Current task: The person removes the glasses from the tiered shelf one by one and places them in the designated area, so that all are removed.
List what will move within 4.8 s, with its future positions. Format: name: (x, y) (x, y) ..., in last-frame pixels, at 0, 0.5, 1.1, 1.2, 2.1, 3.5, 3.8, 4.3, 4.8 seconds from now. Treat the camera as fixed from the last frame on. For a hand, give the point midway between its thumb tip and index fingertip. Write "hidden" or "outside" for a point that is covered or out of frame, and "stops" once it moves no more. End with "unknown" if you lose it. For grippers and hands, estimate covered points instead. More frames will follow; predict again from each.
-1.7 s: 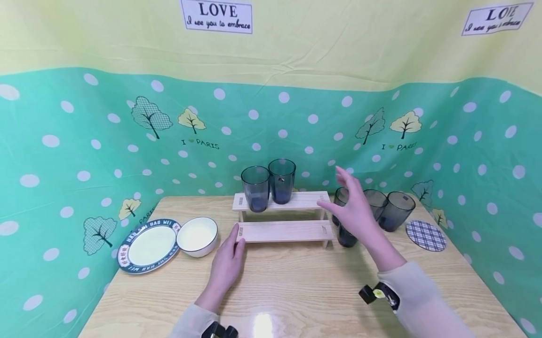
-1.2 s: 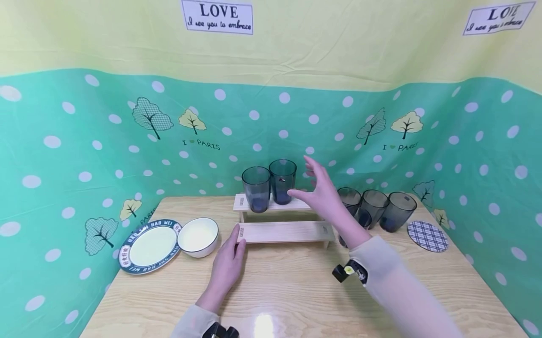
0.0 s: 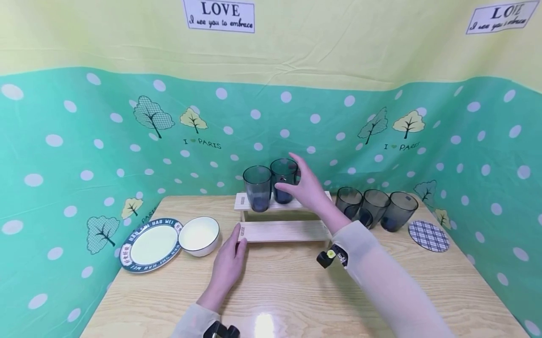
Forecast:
smoky blue glass mug: (284, 180) (284, 180) (293, 181) (295, 182) (324, 202) (384, 236) (389, 236) (387, 233) (385, 230)
right hand: (280, 167) (281, 168) (290, 169) (293, 169) (322, 191) (385, 224) (392, 224) (391, 222) (386, 220)

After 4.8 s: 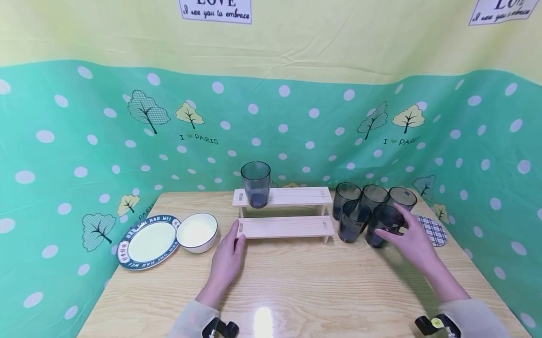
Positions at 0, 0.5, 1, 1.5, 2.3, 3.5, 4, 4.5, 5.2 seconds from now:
right hand: (385, 216) (383, 214) (385, 215) (382, 206) (327, 191) (262, 173) (255, 173) stops

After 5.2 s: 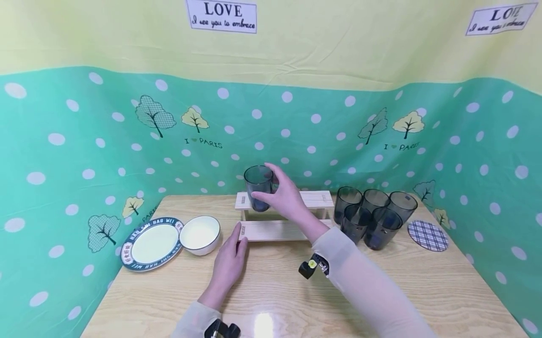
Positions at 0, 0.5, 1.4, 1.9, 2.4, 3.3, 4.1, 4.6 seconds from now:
smoky blue glass mug: (259, 188) (263, 191) (301, 206) (336, 211) (367, 215) (421, 225) (422, 232) (415, 234)
right hand: (255, 178) (259, 181) (298, 197) (334, 201) (369, 204) (425, 212) (429, 220) (421, 222)

